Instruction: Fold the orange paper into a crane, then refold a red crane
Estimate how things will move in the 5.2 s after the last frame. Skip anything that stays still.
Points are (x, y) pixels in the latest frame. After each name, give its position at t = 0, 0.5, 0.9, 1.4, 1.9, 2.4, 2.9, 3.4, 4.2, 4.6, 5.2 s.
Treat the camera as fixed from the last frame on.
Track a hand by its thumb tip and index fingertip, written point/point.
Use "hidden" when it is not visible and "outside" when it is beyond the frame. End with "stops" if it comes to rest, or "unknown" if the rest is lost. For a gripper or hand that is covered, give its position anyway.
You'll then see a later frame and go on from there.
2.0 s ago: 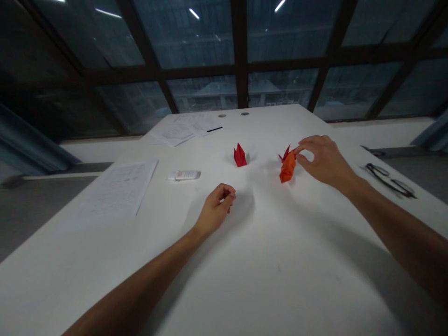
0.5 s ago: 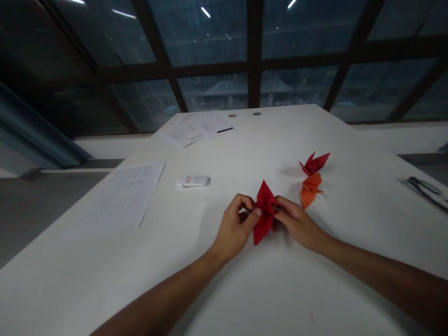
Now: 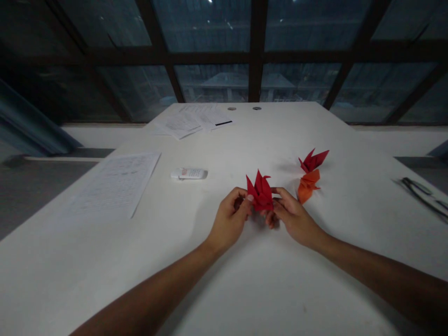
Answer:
red paper crane: (260, 193) (258, 193) (264, 211) (260, 192) (267, 211) (264, 199) (259, 208) (260, 206) (266, 207) (261, 206) (268, 194)
left hand: (253, 197)/(251, 204) (254, 197)/(253, 199) (260, 202)/(257, 203) (246, 190)/(243, 198) (263, 205)/(256, 199) (254, 193)/(254, 198) (255, 196)/(247, 185) (255, 197)/(234, 172) (264, 209)/(263, 207) (261, 203)/(260, 208) (266, 208)/(263, 208)
right hand: (269, 201)/(264, 195) (277, 195)/(271, 204) (267, 206)/(266, 202) (275, 196)/(275, 203) (271, 205)/(267, 203) (273, 199)/(269, 196) (267, 211)/(264, 197) (269, 207)/(265, 203) (270, 202)/(272, 209) (272, 203)/(270, 196) (272, 203)/(269, 200)

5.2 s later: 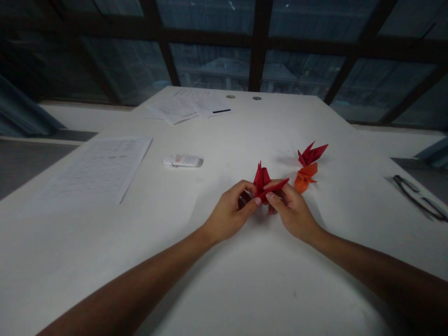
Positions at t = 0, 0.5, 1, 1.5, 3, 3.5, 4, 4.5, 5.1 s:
red paper crane: (265, 185) (265, 186) (265, 186) (263, 187) (262, 194) (258, 199) (257, 205) (261, 203) (276, 191)
left hand: (262, 199)/(259, 199) (268, 208)/(258, 181) (264, 204)/(260, 182) (259, 198)/(257, 186) (256, 188)/(251, 192) (251, 184)/(245, 191) (250, 188)/(244, 195) (242, 185)/(240, 171) (261, 198)/(260, 213)
right hand: (268, 195)/(265, 191) (265, 195)/(267, 192) (268, 195)/(267, 189) (264, 197)/(264, 189) (268, 202)/(271, 207) (265, 204)/(265, 203) (262, 207)/(265, 202) (266, 207)/(270, 202) (277, 186)/(283, 187)

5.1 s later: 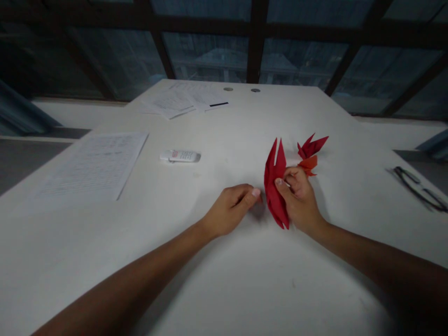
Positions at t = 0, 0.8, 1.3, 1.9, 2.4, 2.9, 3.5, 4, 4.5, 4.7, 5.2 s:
red paper crane: (275, 185) (262, 189) (257, 192) (258, 188) (259, 188) (259, 194) (258, 195) (258, 196) (261, 195) (261, 194) (261, 191)
left hand: (260, 192)/(259, 207) (263, 198)/(257, 203) (257, 192)/(249, 187) (255, 194)/(252, 190) (258, 195)/(255, 198) (252, 202)/(265, 182) (252, 189)/(252, 174) (248, 190)/(257, 184) (261, 194)/(255, 188) (258, 194)/(253, 193) (252, 186)/(247, 191)
right hand: (276, 179)/(283, 181) (267, 189)/(266, 186) (264, 192)/(264, 181) (263, 196)/(264, 180) (262, 198)/(262, 180) (262, 198)/(266, 190) (266, 193)/(261, 184) (261, 195)/(260, 185) (263, 201)/(261, 178) (262, 205)/(261, 179) (267, 197)/(269, 167)

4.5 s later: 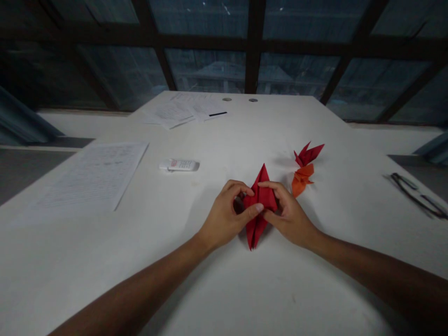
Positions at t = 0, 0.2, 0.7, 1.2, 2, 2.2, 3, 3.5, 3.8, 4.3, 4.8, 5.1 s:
red paper crane: (259, 203) (259, 203) (259, 200) (254, 202) (245, 201) (245, 200) (252, 208) (255, 197) (258, 208) (256, 207) (254, 204) (252, 204)
left hand: (259, 203)/(253, 197) (256, 203)/(251, 202) (250, 195)/(245, 200) (238, 200)/(244, 187) (238, 184)/(239, 188) (243, 190)/(238, 189) (243, 193)/(239, 190) (242, 192)/(237, 182) (245, 201)/(260, 188) (233, 195)/(239, 188) (231, 199)/(241, 189) (231, 195)/(237, 189)
right hand: (262, 210)/(259, 186) (261, 214)/(259, 188) (265, 206)/(267, 176) (268, 202)/(273, 178) (270, 192)/(269, 177) (267, 198)/(267, 176) (268, 196)/(266, 180) (272, 191)/(273, 175) (268, 191)/(266, 185) (270, 188)/(266, 178) (262, 212)/(261, 183) (262, 209)/(260, 187)

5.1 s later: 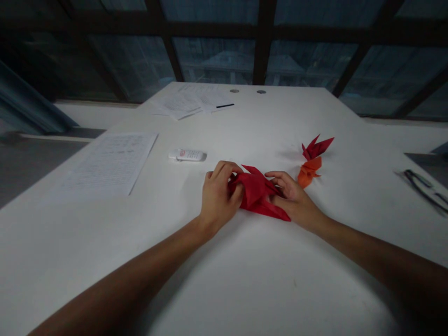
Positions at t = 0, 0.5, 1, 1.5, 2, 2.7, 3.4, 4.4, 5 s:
red paper crane: (257, 193) (258, 190) (259, 186) (260, 189) (263, 187) (262, 187) (259, 187) (275, 189) (258, 183)
left hand: (237, 184)/(243, 178) (240, 171)/(240, 169) (255, 181)/(248, 153) (258, 186)/(253, 188) (260, 190)/(256, 171) (262, 196)/(255, 193) (252, 189)/(238, 168) (238, 161)/(237, 155) (239, 177)/(240, 168)
right hand: (266, 198)/(265, 177) (277, 196)/(264, 184) (274, 196)/(263, 184) (275, 193)/(264, 185) (272, 193)/(269, 180) (272, 193)/(267, 187) (277, 192)/(266, 188) (287, 183)/(280, 158) (276, 182)/(276, 178)

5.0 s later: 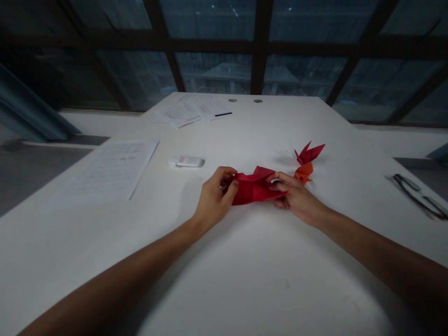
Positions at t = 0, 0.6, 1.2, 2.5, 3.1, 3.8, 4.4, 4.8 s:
red paper crane: (253, 188) (252, 195) (254, 193) (259, 197) (239, 197) (238, 198) (237, 195) (250, 207)
left hand: (235, 182)/(236, 174) (233, 190)/(241, 178) (231, 180)/(232, 186) (250, 196)/(255, 181) (228, 169)/(226, 175) (228, 170)/(225, 173) (229, 171)/(223, 176) (241, 186)/(239, 187)
right hand: (270, 187)/(270, 183) (262, 202)/(264, 203) (269, 198)/(272, 198) (272, 206)/(264, 205) (271, 207)/(259, 205) (272, 203)/(261, 205) (266, 197)/(268, 198) (264, 192)/(266, 196)

